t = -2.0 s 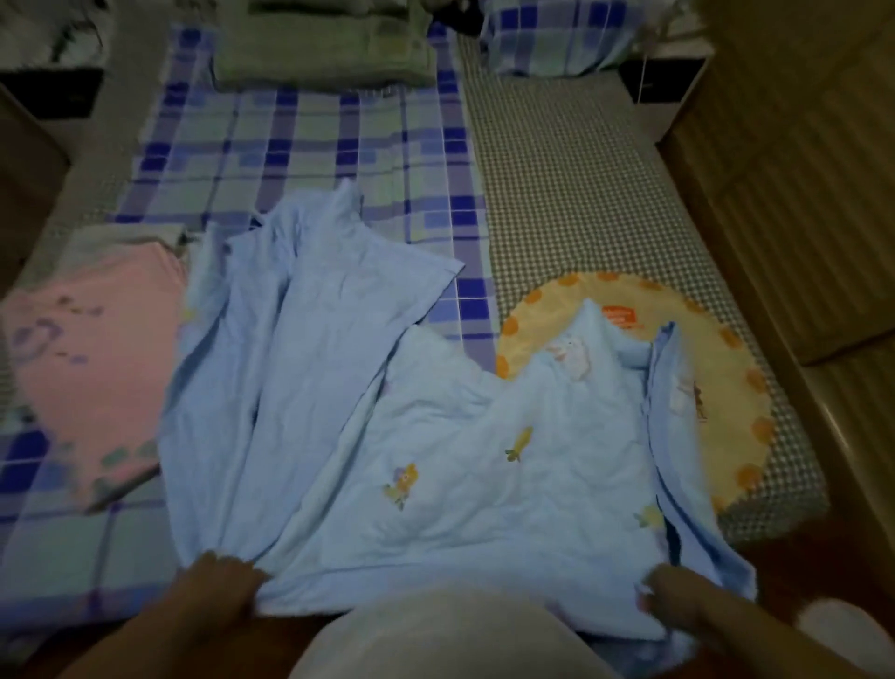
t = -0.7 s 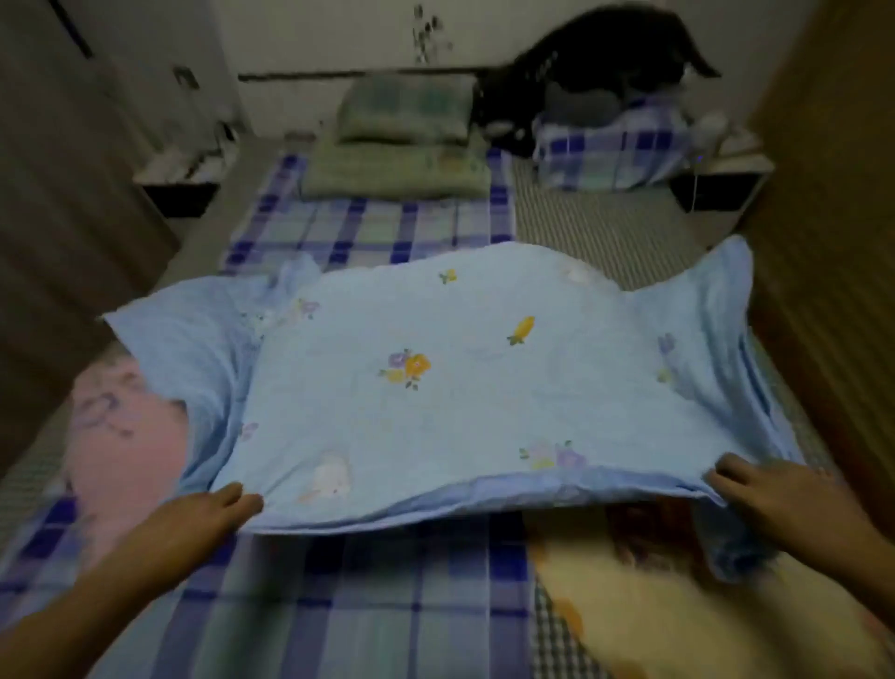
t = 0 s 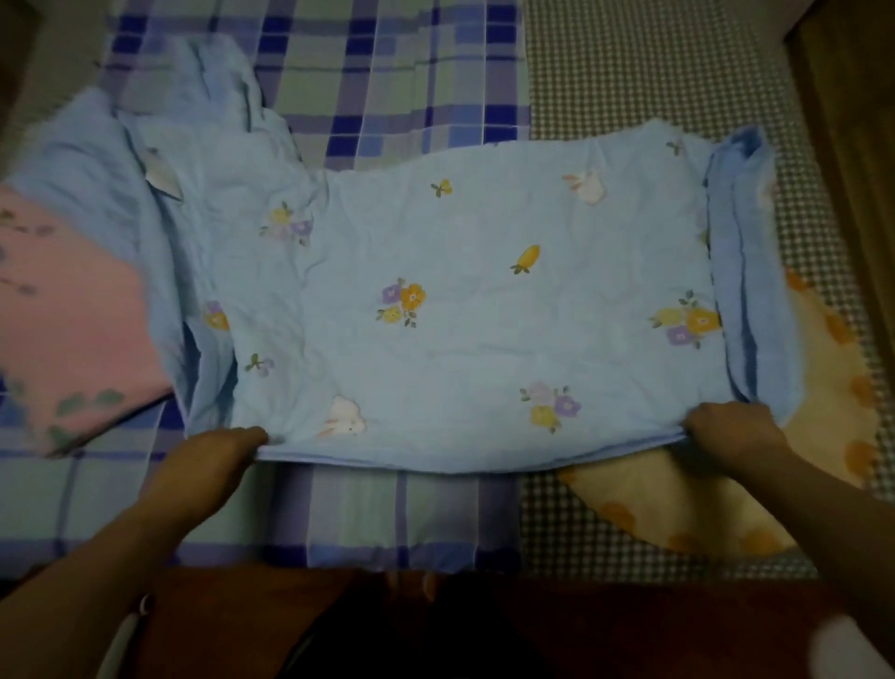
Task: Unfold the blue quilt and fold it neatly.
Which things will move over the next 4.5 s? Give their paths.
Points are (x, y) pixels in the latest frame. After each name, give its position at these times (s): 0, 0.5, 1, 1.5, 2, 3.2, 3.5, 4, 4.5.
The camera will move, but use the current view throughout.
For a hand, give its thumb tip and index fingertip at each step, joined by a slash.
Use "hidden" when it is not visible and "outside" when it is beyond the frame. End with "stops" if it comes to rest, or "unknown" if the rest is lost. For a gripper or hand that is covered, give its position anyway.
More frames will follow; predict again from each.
light blue patterned quilt: (434, 301) (378, 304) (277, 277) (252, 251) (69, 180) (271, 336) (258, 324) (238, 320) (181, 383)
left hand: (238, 473)/(260, 462) (257, 469)/(258, 468) (239, 464)/(239, 460) (122, 268)/(137, 263) outside (116, 424)/(129, 409) (174, 257)/(162, 214) unknown
right hand: (676, 440)/(693, 441) (646, 288)/(638, 274) (241, 480)/(256, 440) (323, 416)/(317, 392) (348, 326)/(357, 320) (393, 529)/(371, 501) (384, 515)/(367, 498) (379, 505)/(370, 505) (289, 505)/(318, 515)

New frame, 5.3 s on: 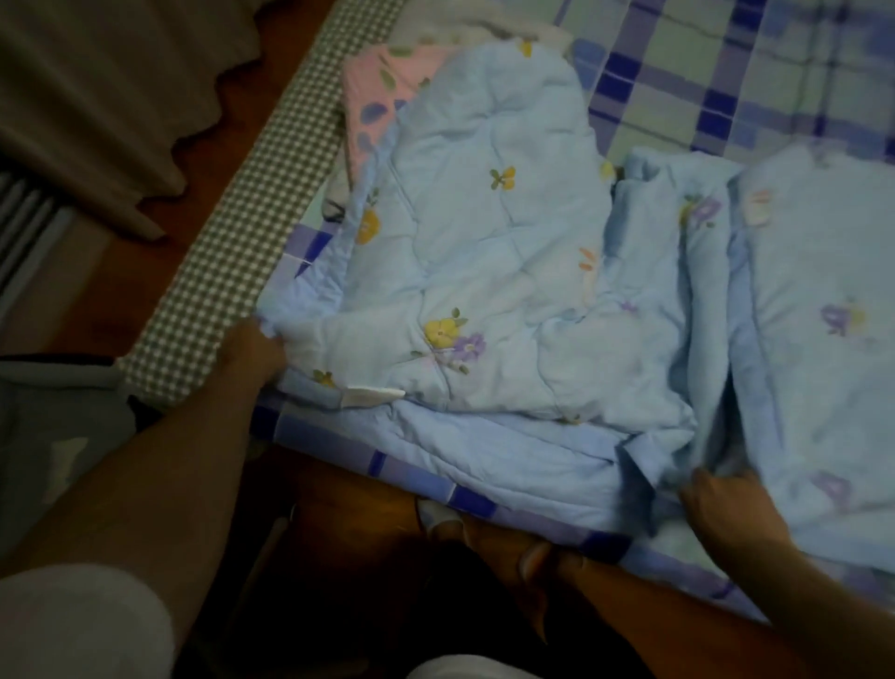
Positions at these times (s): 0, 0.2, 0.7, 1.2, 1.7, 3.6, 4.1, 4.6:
light blue patterned quilt: (601, 329) (613, 316) (707, 331) (861, 408) outside (811, 464) outside hidden
left hand: (276, 335)/(262, 329) (281, 333)/(265, 348) (440, 332)/(418, 356) (441, 513)/(413, 525) (408, 514)/(354, 546) (433, 560)/(397, 558) unknown
right hand: (700, 491)/(706, 509) (690, 496)/(692, 502) (800, 552)/(777, 500) outside outside outside outside unknown

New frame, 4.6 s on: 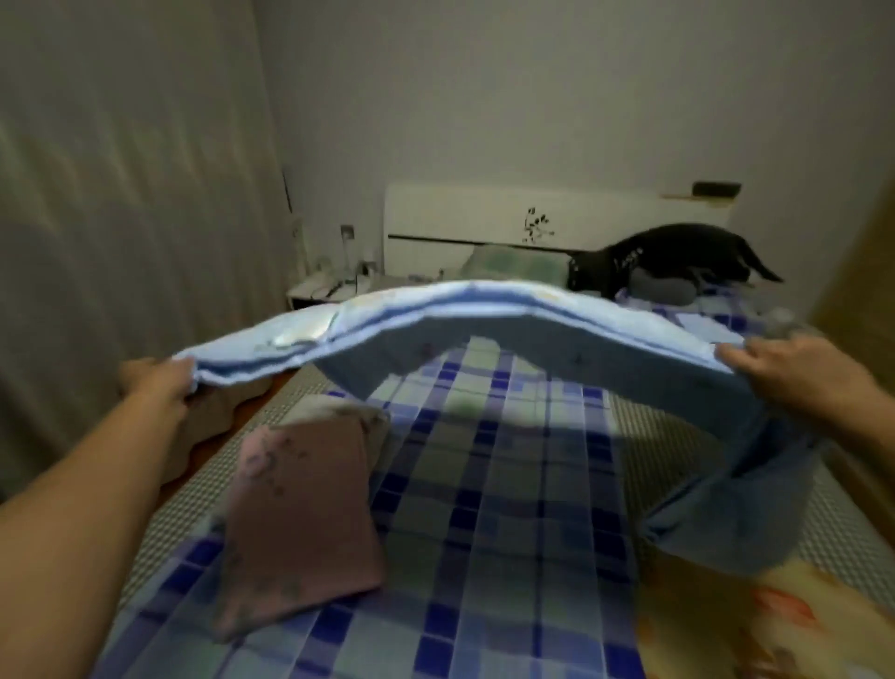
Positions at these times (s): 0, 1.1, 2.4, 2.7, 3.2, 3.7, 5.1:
light blue patterned quilt: (545, 343) (515, 575) (443, 533) (439, 539) (424, 552) (480, 615) (357, 630)
left hand: (203, 374)/(184, 367) outside (269, 471)/(272, 487) (264, 506)/(247, 506) (365, 661)/(376, 676) outside outside
right hand: (792, 406)/(751, 358) (416, 673)/(440, 667) outside outside (338, 665)/outside (458, 653)/outside (341, 650)/(289, 655)

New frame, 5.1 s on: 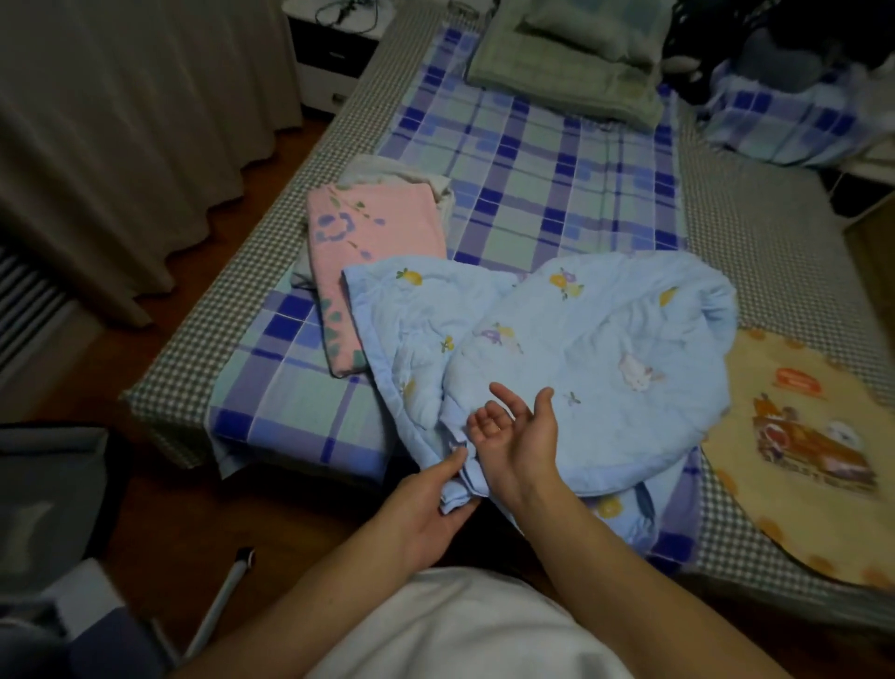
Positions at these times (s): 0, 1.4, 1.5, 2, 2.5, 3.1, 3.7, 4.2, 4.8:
light blue patterned quilt: (559, 371) (548, 371) (552, 373) (669, 332) outside outside outside outside outside
left hand: (470, 451)/(484, 453) (469, 441)/(491, 458) (478, 445)/(496, 458) (618, 359)/(618, 316) outside/(892, 173) (826, 139)/(827, 135) (760, 371)/(780, 336) outside (827, 249)/(769, 285)
right hand: (543, 385)/(486, 387) (499, 493)/(476, 455) (476, 520)/(479, 455) (741, 373)/(725, 339) outside outside outside outside outside

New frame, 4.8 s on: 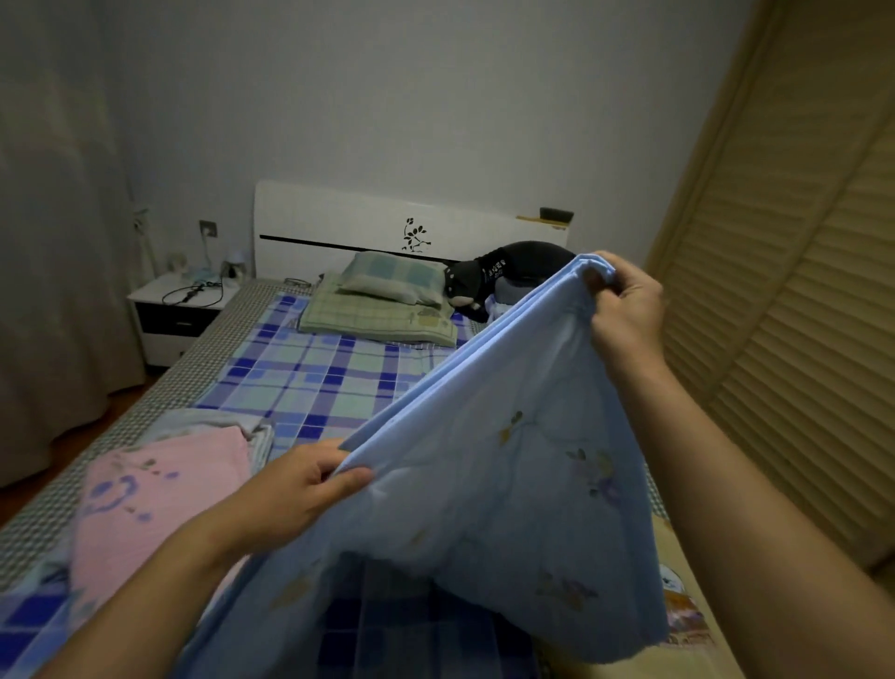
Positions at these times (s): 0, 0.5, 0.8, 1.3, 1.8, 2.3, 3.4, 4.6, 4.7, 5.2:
light blue patterned quilt: (482, 483) (448, 547) (477, 547) (460, 570) (510, 521) (498, 580) (501, 580) (491, 568) (491, 573) (454, 617)
left hand: (374, 468)/(359, 500) (323, 494)/(348, 477) (363, 505)/(377, 486) (474, 509)/(464, 515) (365, 582)/(369, 558) (323, 674)/(389, 597) (348, 617)/(370, 582) (301, 550)/(312, 484) (293, 573)/(301, 560) outside
right hand: (599, 290)/(577, 256) (571, 415)/(544, 381) (606, 399)/(588, 377) (470, 538)/(447, 482) (562, 414)/(563, 405) (569, 490)/(569, 484) (569, 478)/(571, 481) (594, 485)/(597, 483) (589, 502)/(588, 503) outside

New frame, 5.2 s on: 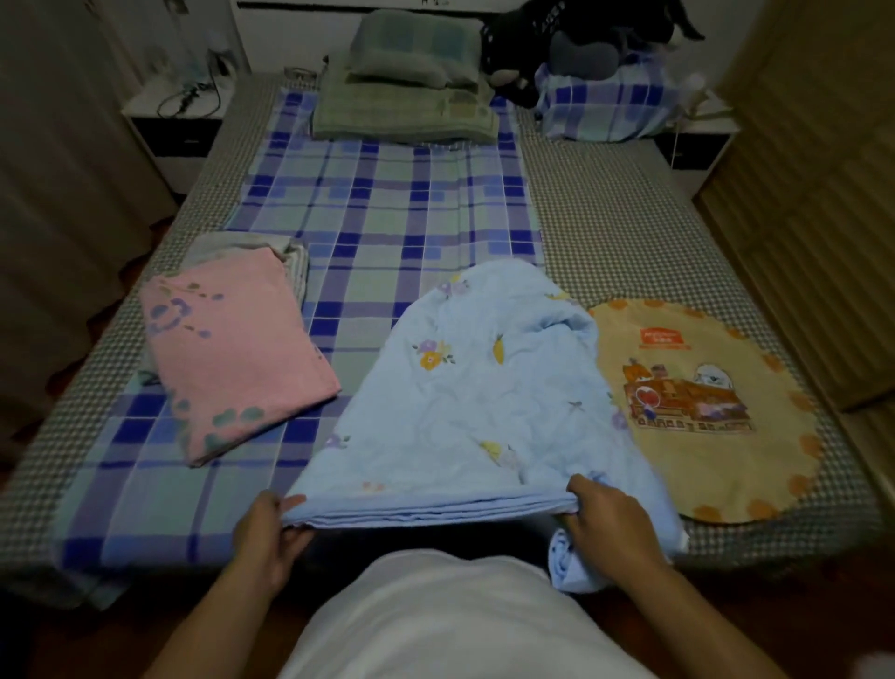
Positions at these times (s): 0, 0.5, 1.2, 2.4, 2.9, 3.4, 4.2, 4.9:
light blue patterned quilt: (496, 413) (494, 441) outside (487, 365) (506, 256) outside (475, 428) (495, 389)
left hand: (293, 502)/(304, 500) (293, 576)/(303, 574) outside (345, 512)/(344, 511) unknown
right hand: (563, 511)/(580, 513) (550, 615)/(556, 607) outside (654, 466)/(657, 480) unknown

